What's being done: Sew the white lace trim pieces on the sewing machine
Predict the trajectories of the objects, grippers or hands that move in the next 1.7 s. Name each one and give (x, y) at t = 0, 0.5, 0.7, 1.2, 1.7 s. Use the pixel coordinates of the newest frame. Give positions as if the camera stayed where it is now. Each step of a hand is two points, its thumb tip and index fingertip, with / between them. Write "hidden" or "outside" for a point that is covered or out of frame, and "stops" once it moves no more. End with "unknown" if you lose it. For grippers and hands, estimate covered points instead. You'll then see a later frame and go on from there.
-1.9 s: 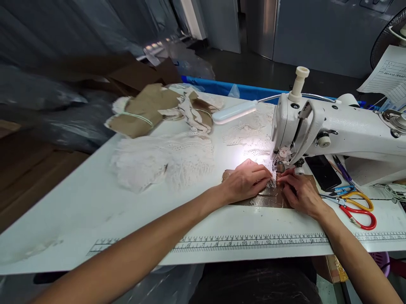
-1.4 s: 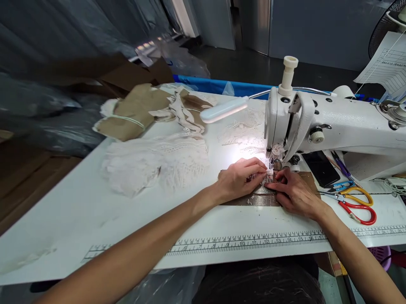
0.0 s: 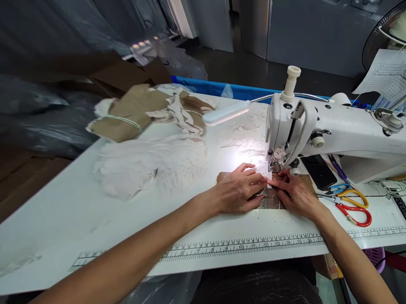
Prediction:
white lace trim piece: (261, 170) (261, 168) (261, 166) (260, 163) (257, 159)
left hand: (264, 192)/(266, 190) (261, 191)/(265, 185) (260, 189)/(264, 183) (261, 190)/(265, 178) (264, 188)/(264, 176)
right hand: (277, 189)/(264, 182) (275, 186)/(264, 177) (276, 186)/(265, 178) (275, 186)/(266, 177) (285, 168)/(285, 178)

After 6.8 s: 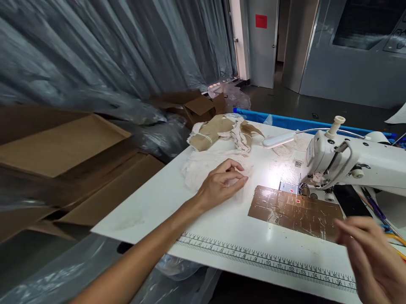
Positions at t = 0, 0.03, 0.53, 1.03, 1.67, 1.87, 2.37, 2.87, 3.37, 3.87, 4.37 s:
white lace trim piece: (240, 182) (246, 182) (303, 247) (294, 212) (297, 207) (291, 210) (280, 206) (278, 206) stops
left hand: (245, 178)/(243, 184) (250, 183)/(249, 188) (293, 242)/(303, 245) (279, 198)/(285, 199) (288, 217)/(290, 204) (290, 219)/(289, 193) (280, 202)/(279, 189) (278, 201)/(277, 188) stops
right hand: (343, 245)/(336, 226) (335, 237)/(324, 222) (306, 231)/(305, 247) (313, 202)/(316, 211) (307, 202)/(311, 206) (291, 199)/(291, 195) (298, 210)/(291, 198) (297, 206)/(290, 193) (302, 209)/(291, 198) (299, 218)/(287, 210) (299, 219)/(286, 211)

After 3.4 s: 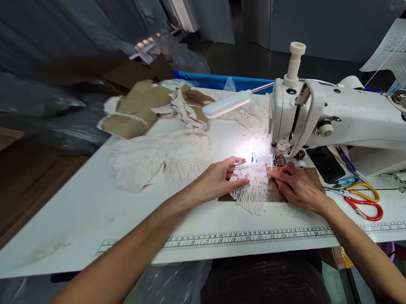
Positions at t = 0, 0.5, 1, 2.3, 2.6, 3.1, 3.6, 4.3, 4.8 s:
white lace trim piece: (251, 184) (251, 185) (250, 185) (256, 189) (261, 185) (264, 180) (264, 178) (265, 178) (266, 172)
left hand: (252, 179)/(247, 163) (248, 182)/(247, 164) (249, 181)/(247, 163) (260, 185)/(263, 175) (265, 181)/(267, 171) (267, 179)/(269, 169) (267, 178)/(270, 169) (269, 180)/(270, 174) (270, 174)/(270, 167)
right hand: (278, 181)/(265, 172) (275, 190)/(262, 185) (276, 191)/(262, 186) (275, 191)/(262, 186) (276, 188)/(264, 183) (280, 185)/(266, 178) (279, 183)/(267, 178) (280, 182)/(269, 177) (279, 177)/(270, 168)

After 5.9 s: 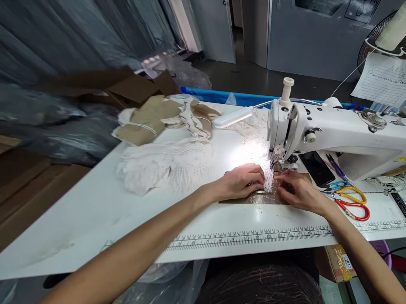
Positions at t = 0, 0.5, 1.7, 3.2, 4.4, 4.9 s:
white lace trim piece: (263, 171) (260, 170) (265, 169) (261, 164) (259, 161) (259, 157)
left hand: (264, 185)/(261, 187) (266, 182)/(266, 181) (267, 187)/(268, 189) (263, 193)/(266, 189) (262, 191)/(269, 177) (263, 187)/(268, 174)
right hand: (279, 189)/(272, 180) (271, 184)/(271, 185) (280, 184)/(271, 180) (277, 184)/(269, 177) (278, 184)/(268, 174) (282, 171)/(279, 174)

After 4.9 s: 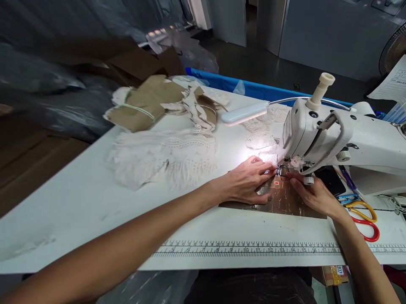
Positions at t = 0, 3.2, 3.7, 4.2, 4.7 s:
white lace trim piece: hidden (245, 215) (259, 212) (273, 221) (273, 207)
stack of white lace pieces: (162, 158) (162, 158) (174, 151) (181, 164) (173, 157)
left hand: (269, 193)/(275, 178) (196, 159)/(209, 151) (169, 125)/(175, 127) (202, 144)/(205, 139) (250, 179)/(259, 179)
right hand: (292, 179)/(287, 181) (255, 233)/(251, 223) (273, 221)/(263, 206) (278, 236)/(269, 222) (289, 204)/(285, 199)

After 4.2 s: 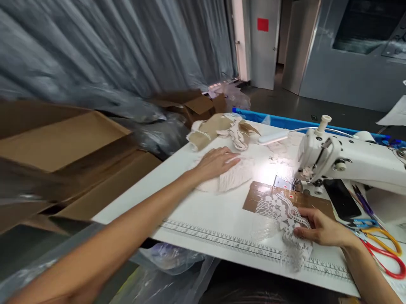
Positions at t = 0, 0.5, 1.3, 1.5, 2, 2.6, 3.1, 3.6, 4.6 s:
white lace trim piece: (287, 224) (287, 217) (291, 208) (283, 208) (275, 208) (276, 208) (278, 205) stops
left hand: (238, 159)/(239, 156) (270, 189)/(276, 190) (282, 208)/(285, 200) (286, 195)/(282, 195) (280, 185)/(281, 180) (286, 186)/(285, 187) (278, 217)/(277, 221) (279, 220)/(275, 222) (280, 216)/(284, 215)
right hand: (290, 234)/(283, 227) (302, 215)/(299, 212) (301, 198)/(305, 198) (290, 198)/(292, 195) (294, 210)/(285, 201) (294, 207)/(287, 200) (293, 203)/(285, 193) (293, 207)/(285, 192) (300, 207)/(286, 197)

